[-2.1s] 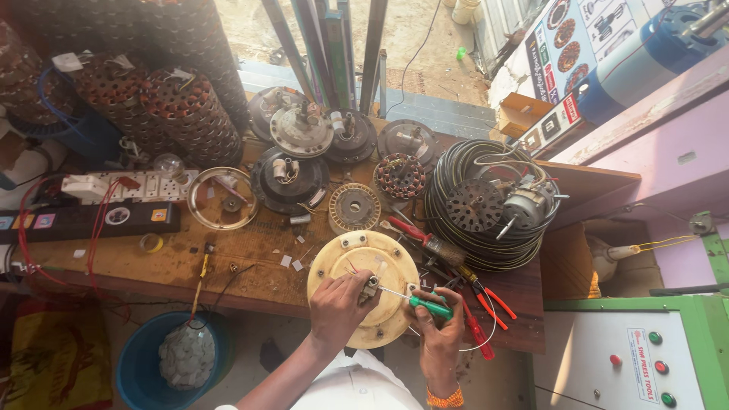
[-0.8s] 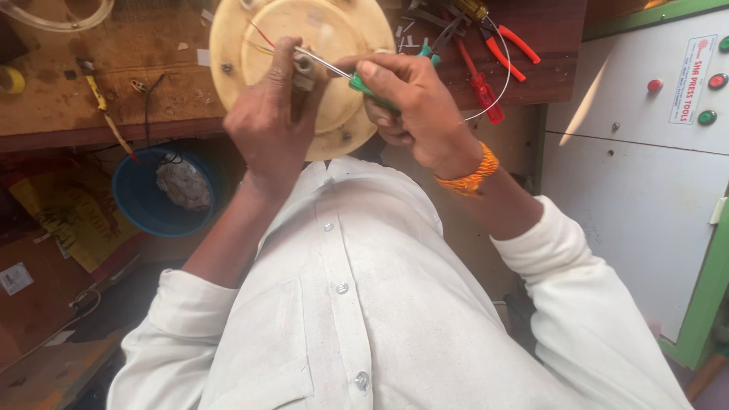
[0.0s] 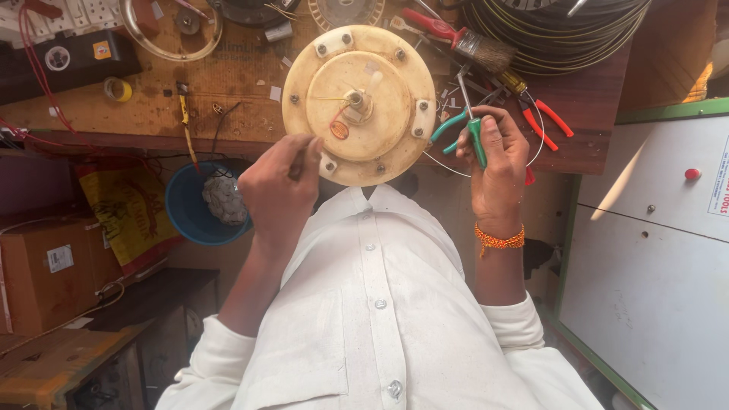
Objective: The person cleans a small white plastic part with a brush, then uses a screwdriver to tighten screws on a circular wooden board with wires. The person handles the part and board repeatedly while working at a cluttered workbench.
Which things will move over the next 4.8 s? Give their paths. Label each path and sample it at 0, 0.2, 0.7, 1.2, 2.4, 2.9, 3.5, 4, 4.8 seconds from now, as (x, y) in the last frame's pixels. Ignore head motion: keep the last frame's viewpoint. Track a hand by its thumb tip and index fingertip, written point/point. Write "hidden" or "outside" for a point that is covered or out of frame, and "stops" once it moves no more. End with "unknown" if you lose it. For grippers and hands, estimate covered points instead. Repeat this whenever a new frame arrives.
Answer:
green-handled screwdriver: (474, 128) (466, 135) (453, 134) (385, 110) (452, 131) (492, 126) (482, 130) (411, 112) (413, 115)
round cream fan motor housing with wires: (359, 105) (359, 105) (361, 102) (356, 97) (353, 94) (349, 94) (348, 89) (342, 90) (366, 89)
left hand: (324, 140)/(316, 137) (320, 122)/(310, 111) (351, 106)/(342, 84) (342, 99)/(327, 78) (326, 112)/(316, 80) (314, 106)/(310, 80) (316, 102)/(304, 77) (310, 108)/(299, 84) (345, 101)/(344, 72)
right hand: (488, 119)/(472, 115) (478, 125)/(462, 123) (435, 137)/(440, 124) (360, 102)/(368, 80) (457, 132)/(449, 120) (489, 127)/(496, 117) (482, 133)/(481, 120) (406, 115)/(415, 109) (417, 107)/(418, 111)

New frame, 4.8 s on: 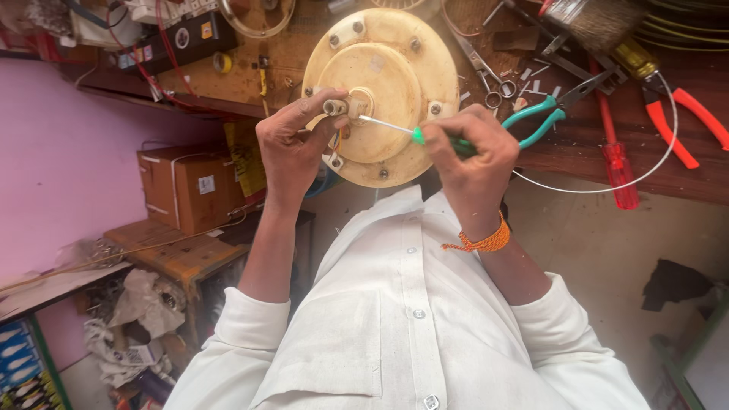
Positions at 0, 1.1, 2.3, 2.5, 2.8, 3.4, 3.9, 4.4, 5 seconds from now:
green-handled screwdriver: (421, 136) (425, 142) (384, 182) (384, 169) (393, 152) (394, 151) (394, 148) (386, 151) (387, 147)
left hand: (345, 116)/(340, 87) (348, 127)/(339, 97) (333, 142)/(322, 119) (335, 145)/(332, 119) (354, 153)/(332, 134) (297, 130)/(348, 166) (346, 126)/(373, 133) (337, 137)/(336, 143) (295, 142)/(292, 135)
right hand: (426, 127)/(430, 131) (426, 139)/(441, 156) (362, 168)/(345, 154) (367, 147)/(346, 139) (368, 132)/(361, 130) (365, 137)/(360, 129) (365, 144)/(363, 100) (358, 133)/(355, 127) (360, 129)/(365, 126)

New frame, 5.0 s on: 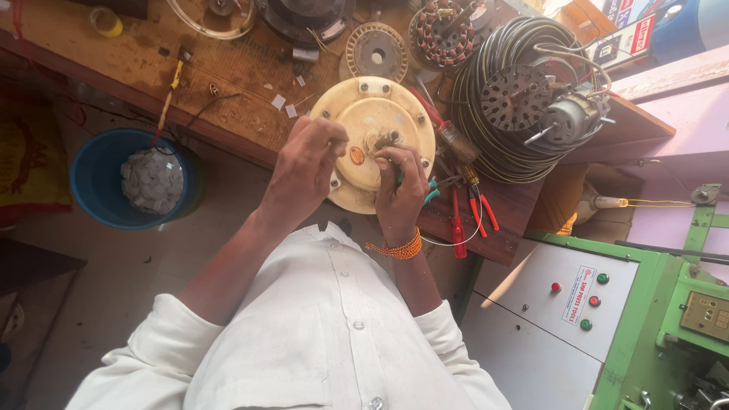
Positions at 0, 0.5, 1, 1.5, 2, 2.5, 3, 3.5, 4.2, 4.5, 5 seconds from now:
green-handled screwdriver: (398, 174) (395, 176) (392, 174) (391, 178) (401, 182) (409, 179) (409, 180) (412, 184) (410, 186) (404, 181) (400, 176)
left hand: (342, 142)/(341, 136) (369, 143)/(358, 156) (363, 154)/(358, 154) (361, 157)/(364, 152) (364, 160)/(366, 153) (372, 177)/(384, 158) (379, 173)/(398, 148) (384, 160)/(387, 142) (378, 166)/(382, 148) (373, 159)/(376, 149) (371, 158)/(363, 155)
right hand: (378, 154)/(383, 153) (368, 159)/(377, 151) (370, 157)/(376, 153) (367, 157)/(375, 152) (369, 163)/(378, 154) (396, 161)/(394, 160) (397, 160)/(396, 156) (384, 160)/(403, 144) (379, 162)/(408, 141) (374, 160)/(398, 139) (368, 157)/(379, 143)

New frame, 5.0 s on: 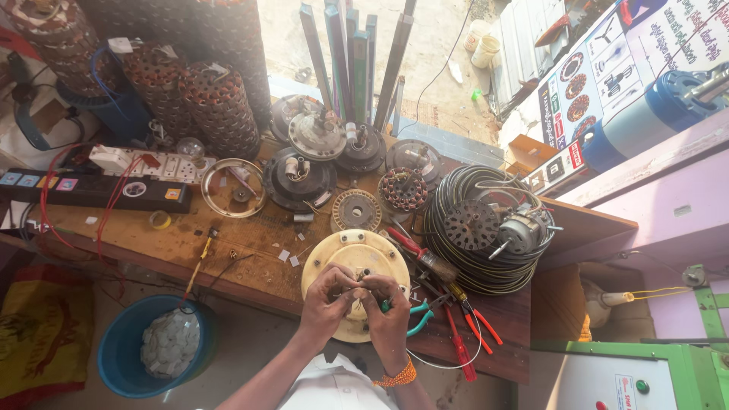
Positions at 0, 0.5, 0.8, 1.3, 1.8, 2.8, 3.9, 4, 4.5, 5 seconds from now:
green-handled screwdriver: (386, 304) (382, 304) (380, 305) (382, 306) (380, 305) (399, 298) (402, 311) (402, 311) (403, 309) (408, 308)
round cream fan motor housing with wires: (355, 285) (355, 285) (355, 285) (355, 285) (355, 285) (358, 286) (378, 291) stops
left hand: (361, 293)/(354, 291) (354, 285)/(352, 285) (357, 290)/(351, 289) (355, 283)/(355, 283) (361, 289)/(353, 287) (362, 281)/(367, 263) (364, 287)/(371, 271) stops
right hand: (359, 293)/(366, 281) (362, 290)/(361, 283) (362, 292)/(360, 285) (363, 290)/(361, 282) (364, 290)/(368, 274) (376, 279)/(392, 270) (384, 298)/(384, 291) (382, 297)/(383, 290) (383, 294)/(384, 288) (383, 292)/(394, 276)

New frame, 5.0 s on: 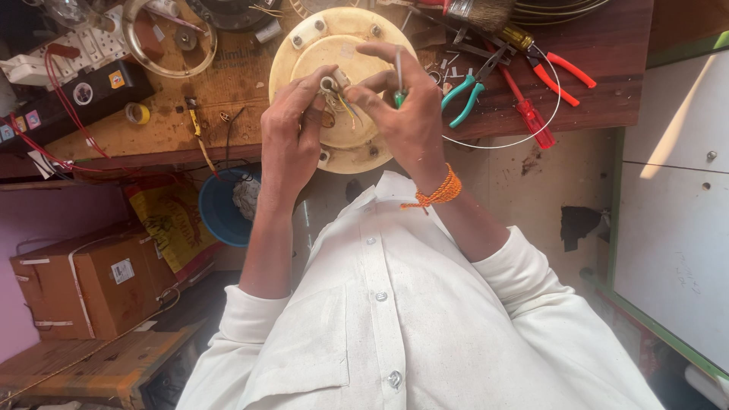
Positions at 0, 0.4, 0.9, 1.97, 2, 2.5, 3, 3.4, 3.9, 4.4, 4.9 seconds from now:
green-handled screwdriver: (400, 96) (453, 91) (529, 27) (411, 74) (411, 75) (416, 73) (414, 69) (418, 81) (407, 59) stops
round cream fan motor housing with wires: (346, 90) (344, 89) (346, 87) (348, 74) (349, 74) (355, 71) (348, 66) (344, 79) (326, 78) (332, 82) (328, 88)
left hand: (321, 99)/(331, 67) (353, 104)/(343, 64) (354, 111)/(347, 71) (355, 97)/(343, 70) (355, 97)/(344, 70) (355, 90)/(348, 63) (355, 88)/(348, 65) (349, 109)/(347, 86) (342, 84)/(334, 61) (345, 89)/(344, 64) (342, 87)/(339, 60)
right hand: (353, 90)/(362, 57) (454, 106)/(474, 64) (497, 83)/(537, 12) (412, 72)/(449, 15) (412, 72)/(448, 16) (414, 74)/(446, 29) (406, 62)/(440, 37) (420, 89)/(443, 64) (406, 60)/(423, 32) (407, 49)/(427, 21) (409, 60)/(428, 32)

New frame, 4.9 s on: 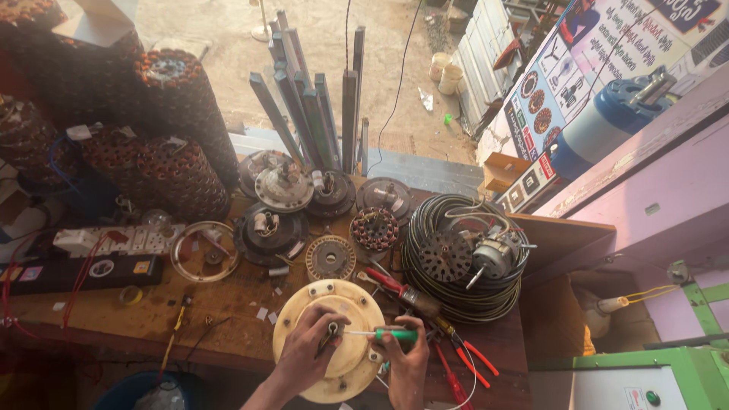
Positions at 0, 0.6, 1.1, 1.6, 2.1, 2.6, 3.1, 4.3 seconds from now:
green-handled screwdriver: (384, 334) (386, 336) (387, 335) (388, 333) (390, 328) (420, 352) (446, 373) outside
round cream fan motor housing with wires: (329, 339) (329, 343) (327, 347) (326, 348) (323, 353) (312, 364) stops
left hand: (337, 341)/(343, 323) (339, 342)/(346, 323) (342, 345)/(346, 326) (347, 348)/(346, 325) (351, 349)/(348, 321) (315, 343)/(315, 327) (318, 338)/(317, 325) (286, 353)/(293, 349)
right hand: (383, 333)/(398, 318) (389, 340)/(407, 310) (391, 336)/(410, 305) (390, 339)/(410, 309) (396, 324)/(402, 313) (464, 335)/(457, 333) (452, 342)/(449, 342) (453, 397)/(451, 399)

